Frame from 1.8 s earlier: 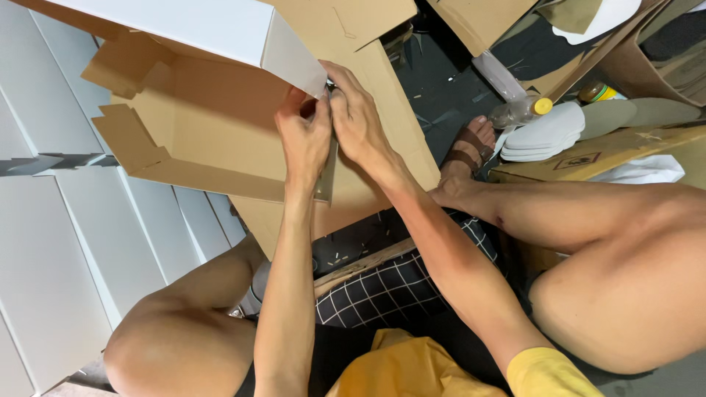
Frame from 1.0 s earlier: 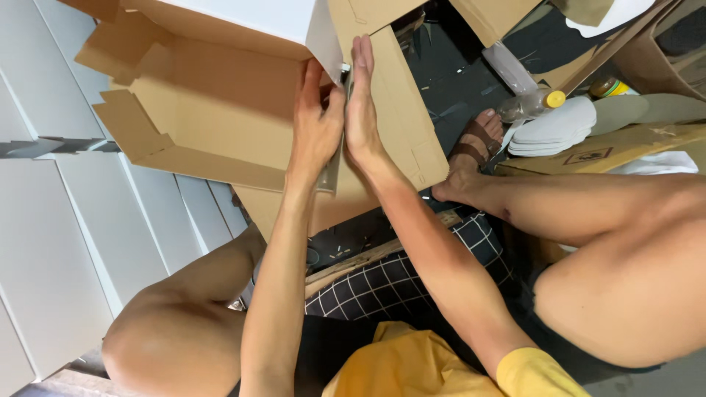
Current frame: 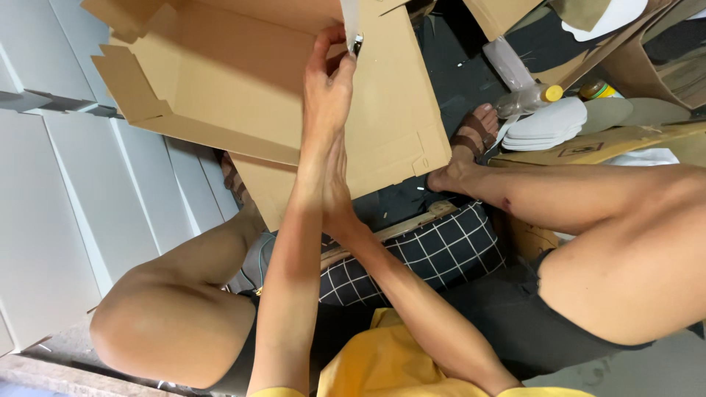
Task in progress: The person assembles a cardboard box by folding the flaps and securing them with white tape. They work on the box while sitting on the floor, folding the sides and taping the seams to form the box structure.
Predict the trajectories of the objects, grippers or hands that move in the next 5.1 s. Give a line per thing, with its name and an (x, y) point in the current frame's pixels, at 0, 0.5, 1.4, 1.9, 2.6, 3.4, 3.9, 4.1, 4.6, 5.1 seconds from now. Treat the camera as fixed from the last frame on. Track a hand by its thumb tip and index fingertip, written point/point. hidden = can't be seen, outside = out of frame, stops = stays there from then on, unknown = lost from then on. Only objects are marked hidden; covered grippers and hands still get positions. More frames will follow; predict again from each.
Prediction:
white and brown cardboard shoebox: (226, 61) (229, 54) (217, 45) (226, 70) (224, 89) (219, 82) (220, 80) (231, 97) (253, 92) (276, 102)
left hand: (350, 64)/(356, 39) (336, 96)/(345, 65) (346, 92)/(349, 59) (342, 72)/(343, 57) (302, 121)/(309, 108) (322, 180)/(333, 192) (330, 175)/(337, 184) (323, 181)/(317, 157) (343, 165)/(351, 153) (263, 212)/(276, 199)
right hand: (290, 192)/(332, 140) (292, 192)/(289, 148) (334, 93)/(342, 57) (346, 100)/(348, 57) (343, 151)/(360, 133) (344, 175)/(347, 167) (344, 171)/(348, 161) (380, 137)/(378, 129) (355, 162)/(331, 151) (375, 191)/(333, 182)

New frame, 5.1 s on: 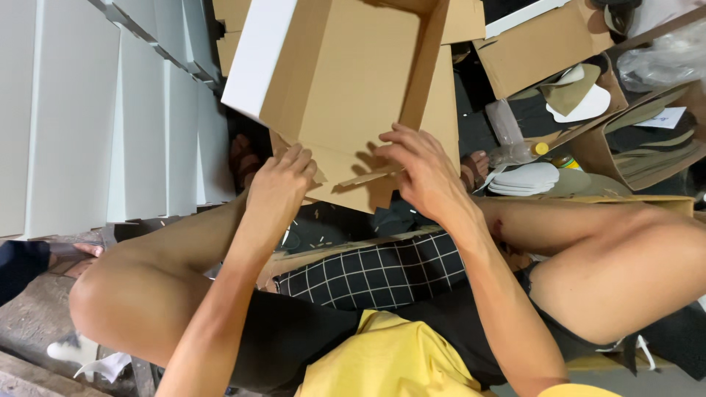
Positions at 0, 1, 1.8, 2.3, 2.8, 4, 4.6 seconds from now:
white and brown cardboard shoebox: (347, 83) (352, 75) (346, 78) (372, 73) (347, 73) (343, 75) (343, 86)
left hand: (298, 179)/(313, 170) (331, 163)/(344, 155) (338, 176)/(360, 165) (411, 167)/(426, 135) (416, 151)/(425, 144) (428, 149)/(437, 143) (430, 165)/(444, 151)
right hand: (410, 179)/(378, 161) (386, 166)/(383, 162) (388, 164)/(387, 164) (429, 173)/(463, 159) (429, 173)/(433, 154) (432, 162)/(439, 147) (425, 155)/(447, 138)

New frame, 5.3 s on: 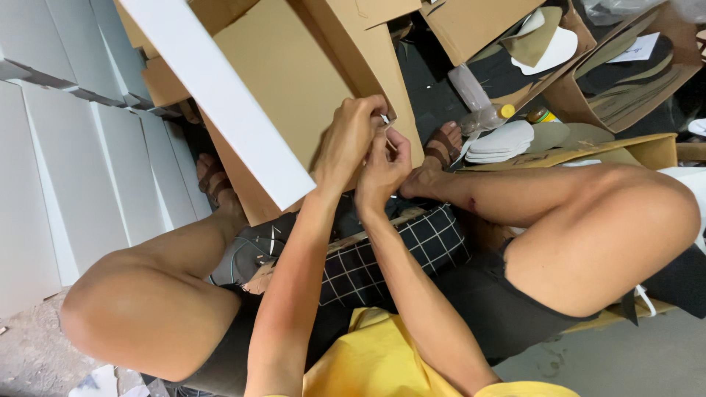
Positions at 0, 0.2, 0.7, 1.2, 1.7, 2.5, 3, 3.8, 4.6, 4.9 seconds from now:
white and brown cardboard shoebox: (276, 88) (263, 90) (254, 98) (285, 125) (308, 95) (309, 92) (307, 95) (308, 112) (311, 111) (316, 109)
left hand: (379, 132)/(392, 125) (387, 119)/(394, 121) (385, 112)/(382, 108) (300, 220)/(276, 218) (246, 201)/(234, 197) (247, 193)/(238, 178) (250, 202)/(238, 187) (251, 209)/(250, 204) (242, 183)/(239, 163) (245, 187)/(246, 172)
right hand: (381, 134)/(386, 135) (385, 135)/(386, 135) (386, 131)/(391, 129) (316, 191)/(308, 177) (256, 206)/(287, 197) (261, 197)/(265, 175) (258, 187)/(262, 166) (248, 183)/(251, 166) (242, 177)/(247, 177) (246, 175)/(253, 173)

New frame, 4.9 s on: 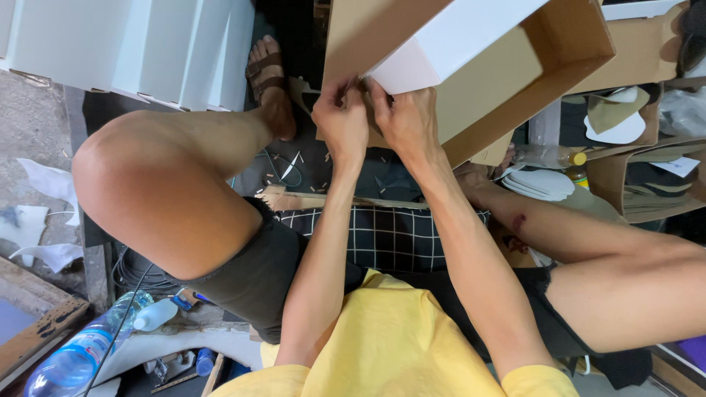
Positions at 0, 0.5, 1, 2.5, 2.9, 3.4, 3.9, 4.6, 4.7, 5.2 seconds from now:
white and brown cardboard shoebox: (488, 61) (487, 66) (485, 70) (503, 82) (503, 83) (506, 83) (501, 80) (502, 87) (506, 79) (485, 57)
left hand: (351, 98)/(359, 83) (347, 109)/(353, 96) (366, 97)/(363, 87) (383, 111)/(382, 95) (386, 112)/(388, 97) (407, 116)/(369, 83) (396, 115)/(382, 77) (402, 111)/(411, 111) (403, 111)/(408, 131) (399, 95)/(358, 77)
right hand: (374, 86)/(376, 89) (379, 88)/(379, 95) (377, 89)/(374, 93) (394, 108)/(388, 103) (393, 109)/(391, 114) (410, 102)/(399, 98) (407, 91)/(410, 102) (406, 78)/(409, 79) (413, 75)/(414, 86) (453, 168)/(445, 129)

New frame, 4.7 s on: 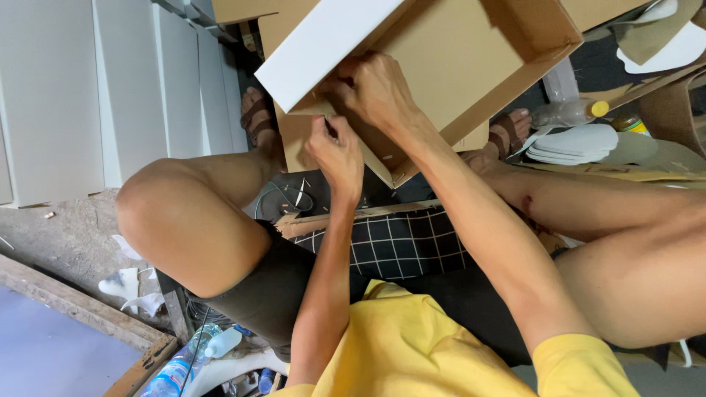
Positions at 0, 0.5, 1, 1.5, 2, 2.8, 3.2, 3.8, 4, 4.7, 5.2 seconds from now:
white and brown cardboard shoebox: (425, 61) (392, 48) (389, 41) (365, 12) (355, 20) outside outside outside (369, 7) (301, 138) outside
left hand: (331, 127)/(341, 144) (332, 110)/(297, 105) (365, 137)/(345, 121) (290, 88)/(233, 45) (301, 75)/(230, 23) outside outside outside outside (166, 180)/(104, 143) outside
right hand: (330, 90)/(338, 99) (380, 171)/(368, 134) (421, 121)/(406, 118) (387, 139)/(394, 110) (439, 102)/(481, 67) outside outside outside outside (485, 68)/(463, 17) (452, 150)/(434, 109)

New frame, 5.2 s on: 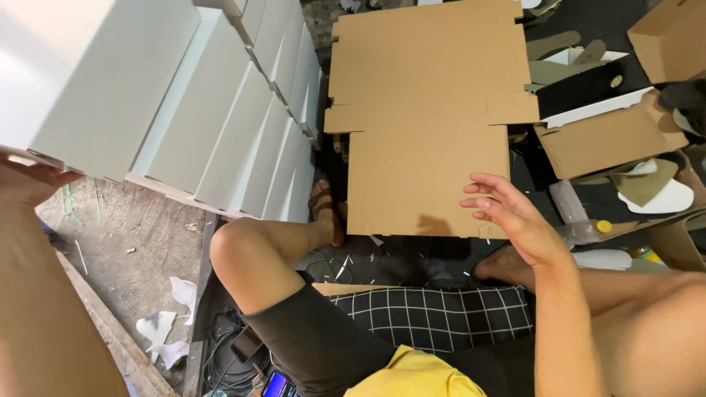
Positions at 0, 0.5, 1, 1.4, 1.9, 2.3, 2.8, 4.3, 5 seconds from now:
flat brown cardboard box blank: (428, 105) (428, 105) (428, 105) (427, 128) (426, 130) (425, 130) (425, 130) (425, 123) (427, 123)
left hand: (211, 147)/(173, 122) (304, 143)/(274, 98) (406, 252)/(411, 210) (396, 246)/(404, 217) (397, 244)/(402, 221) (391, 224)/(402, 217) (401, 230)/(399, 215) (386, 187)/(379, 179) (371, 210)/(348, 198)
right hand: (482, 207)/(470, 187) (482, 220)/(490, 198) (436, 241)/(419, 213) (436, 244)/(425, 213) (430, 241)/(424, 218) (441, 223)/(435, 221) (433, 238)/(436, 222) (432, 199)/(435, 192) (483, 202)/(517, 190)

